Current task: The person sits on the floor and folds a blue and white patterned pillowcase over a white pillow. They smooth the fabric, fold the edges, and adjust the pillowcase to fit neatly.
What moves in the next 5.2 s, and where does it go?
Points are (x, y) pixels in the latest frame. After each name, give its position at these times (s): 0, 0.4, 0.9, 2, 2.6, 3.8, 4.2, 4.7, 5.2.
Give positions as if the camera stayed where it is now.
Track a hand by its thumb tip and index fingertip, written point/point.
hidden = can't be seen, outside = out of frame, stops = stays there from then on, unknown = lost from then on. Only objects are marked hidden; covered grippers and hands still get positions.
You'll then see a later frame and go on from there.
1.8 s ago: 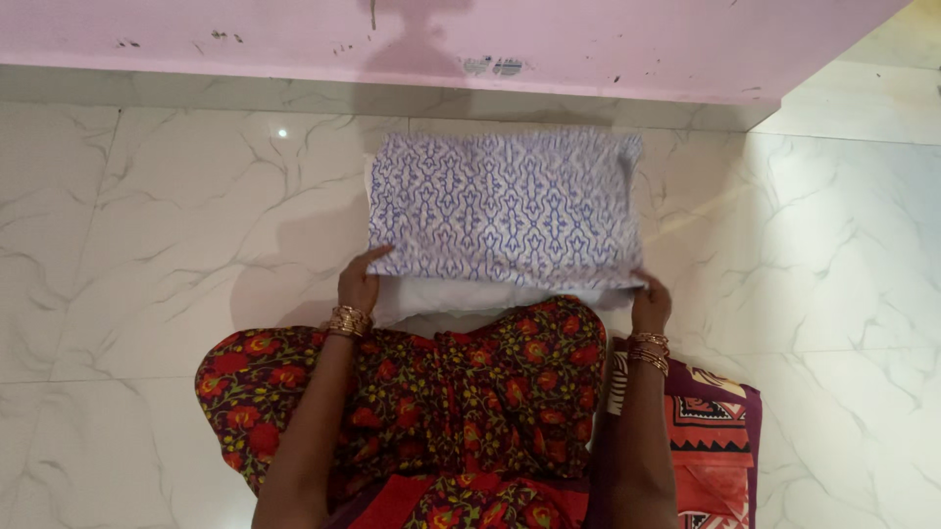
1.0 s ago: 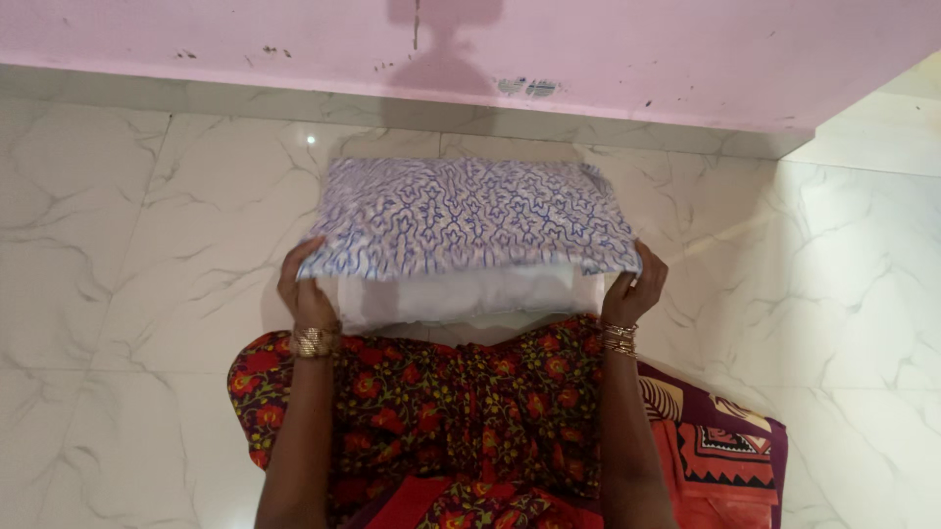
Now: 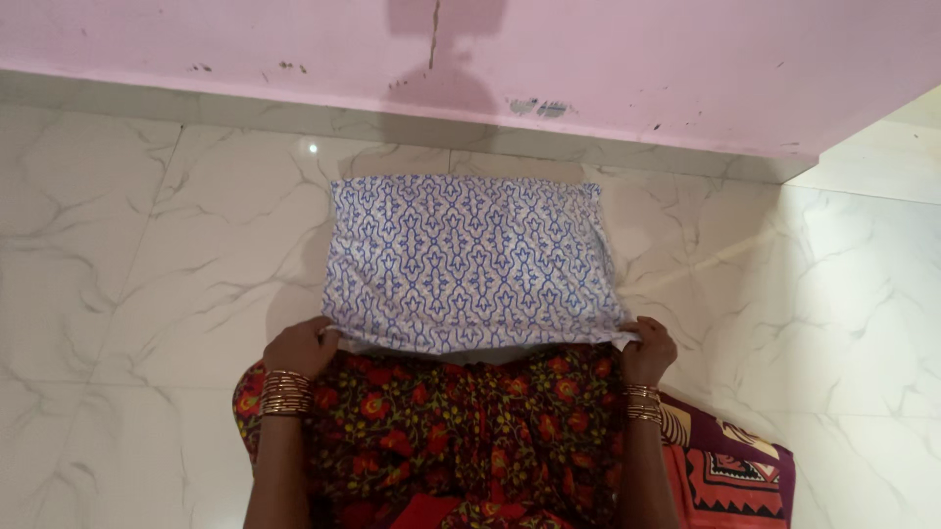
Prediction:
blue and white patterned pillowcase: (470, 264) (466, 270) (464, 273) (466, 269) (475, 276) (493, 274) (480, 265) (491, 263) (484, 267)
left hand: (332, 327)/(331, 318) (341, 233)/(338, 218) (327, 199)/(329, 188) (356, 203)/(330, 176) (403, 228)/(380, 203) (466, 293)/(446, 262) (391, 285)/(360, 269) (427, 311)/(399, 291) (347, 325)/(331, 319)
right hand: (640, 341)/(628, 323) (603, 284)/(601, 272) (586, 194)/(578, 185) (572, 180)/(571, 159) (503, 219)/(515, 202) (484, 298)/(494, 271) (578, 287)/(601, 272) (513, 307)/(530, 276) (581, 308)/(596, 287)

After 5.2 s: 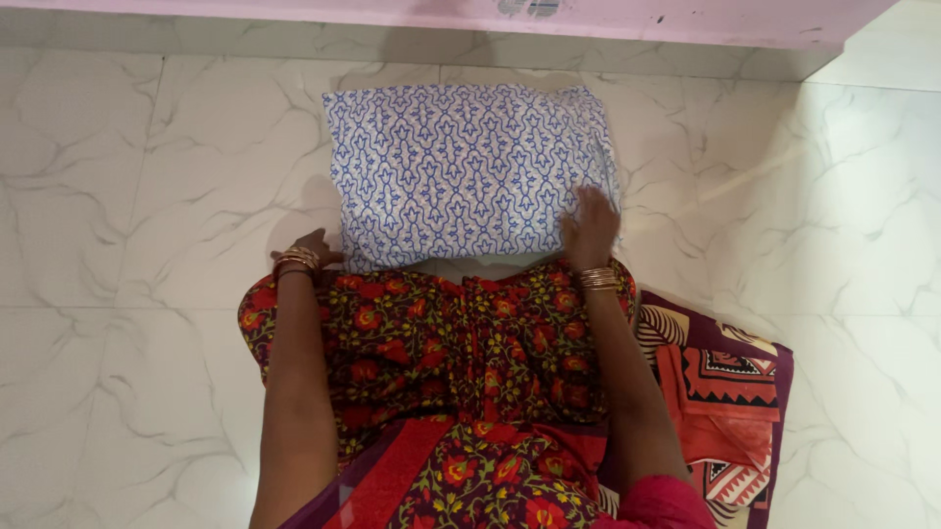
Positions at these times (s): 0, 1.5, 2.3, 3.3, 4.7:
blue and white patterned pillowcase: (473, 175) (477, 171) (466, 167) (459, 179) (448, 159)
left hand: (341, 240)/(326, 235) (343, 232)/(338, 236) (331, 228)/(326, 236) (336, 214)/(329, 225) (344, 225)/(331, 201)
right hand: (571, 213)/(586, 190) (631, 201)/(622, 213) (611, 162)/(612, 168) (465, 132)/(463, 127) (370, 100)/(376, 88)

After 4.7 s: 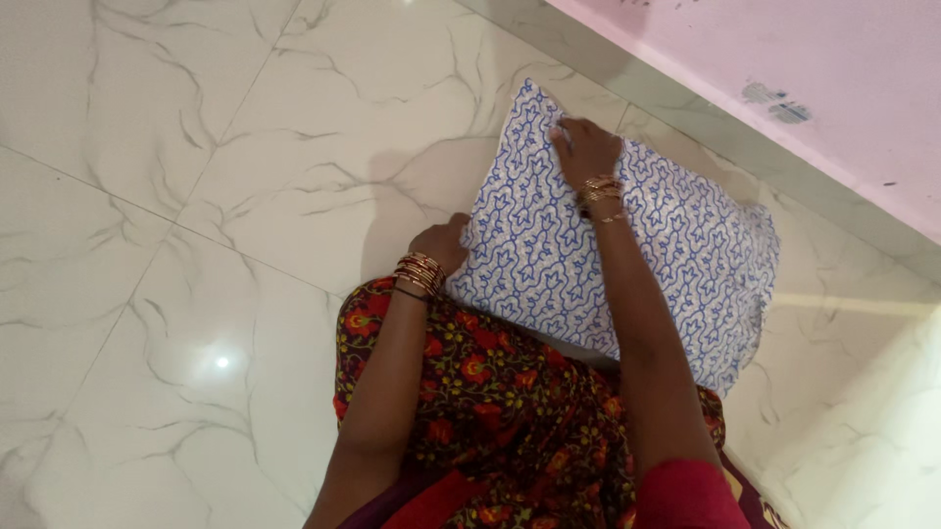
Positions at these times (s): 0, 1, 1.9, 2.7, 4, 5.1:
blue and white patterned pillowcase: (610, 242) (609, 254) (597, 254) (618, 257) stops
left hand: (468, 253)/(465, 217) (533, 136)/(541, 122) (569, 194)/(568, 160) (546, 199)/(538, 162) (565, 263)/(557, 230) (583, 286)/(561, 253)
right hand: (559, 132)/(569, 119) (684, 199)/(691, 186) (591, 213)/(609, 184) (680, 273)/(705, 261) (661, 301)/(693, 298) (604, 306)/(637, 295)

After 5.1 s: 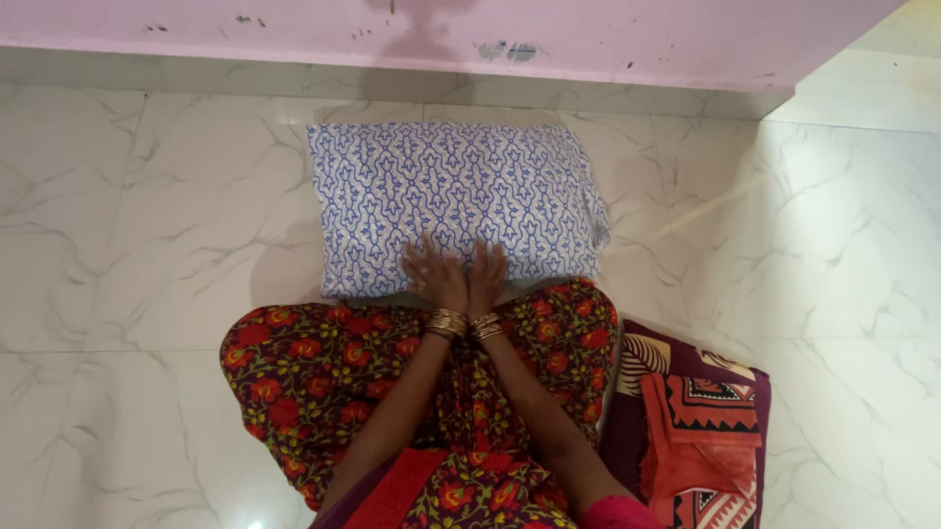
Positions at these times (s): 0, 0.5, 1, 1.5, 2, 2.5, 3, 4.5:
left hand: (442, 247)/(410, 231) (339, 249)/(314, 256) (333, 244)/(329, 260) (330, 247)/(332, 261) stops
right hand: (469, 254)/(489, 232) (568, 235)/(602, 228) (613, 242)/(593, 243) (621, 237)/(614, 241) (596, 252)/(590, 251) (612, 251)/(613, 245) (600, 233)/(598, 230) (626, 231)/(623, 232)

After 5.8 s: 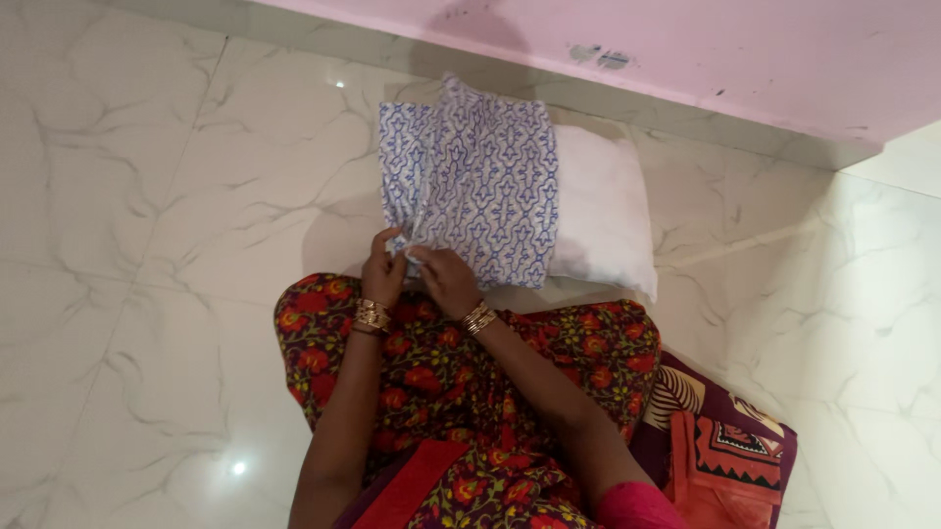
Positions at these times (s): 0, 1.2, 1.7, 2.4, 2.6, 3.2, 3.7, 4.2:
blue and white patterned pillowcase: (478, 191) (471, 191) (480, 194) (521, 226) (528, 232) (527, 307) (546, 300) (580, 143)
left hand: (403, 252)/(395, 227) (414, 251)/(415, 222) (455, 254)/(458, 233) (438, 252)/(434, 228) (430, 230)/(434, 211) (433, 230)/(434, 217) (392, 276)/(399, 251) (420, 143)/(421, 126)
right hand: (420, 262)/(412, 245) (431, 274)/(427, 255) (512, 282)/(502, 270) (636, 320)/(629, 303) (673, 311)/(675, 298) (733, 306)/(731, 293) (732, 327)/(730, 312) (748, 199)/(752, 186)

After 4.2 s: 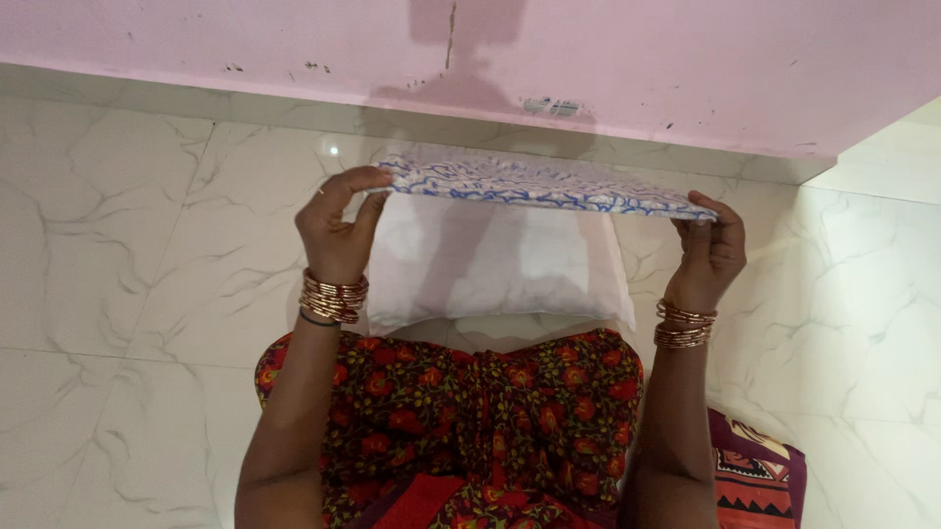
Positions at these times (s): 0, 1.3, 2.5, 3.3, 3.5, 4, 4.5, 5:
blue and white patterned pillowcase: (529, 182) (500, 244) (497, 251) (484, 266) (484, 263) (489, 253) (501, 254) (507, 249)
left hand: (386, 195)/(385, 181) (445, 229)/(445, 209) (454, 211)/(442, 195) (372, 244)/(348, 239) (379, 223)/(357, 215) (446, 268)/(433, 240) (409, 274)/(388, 257) (392, 275)/(387, 269)
right hand: (694, 218)/(695, 206) (481, 240)/(483, 220) (480, 213)/(486, 191) (560, 215)/(575, 202) (550, 223)/(571, 203) (517, 257)/(533, 234) (594, 266)/(613, 256) (634, 272)/(630, 274)

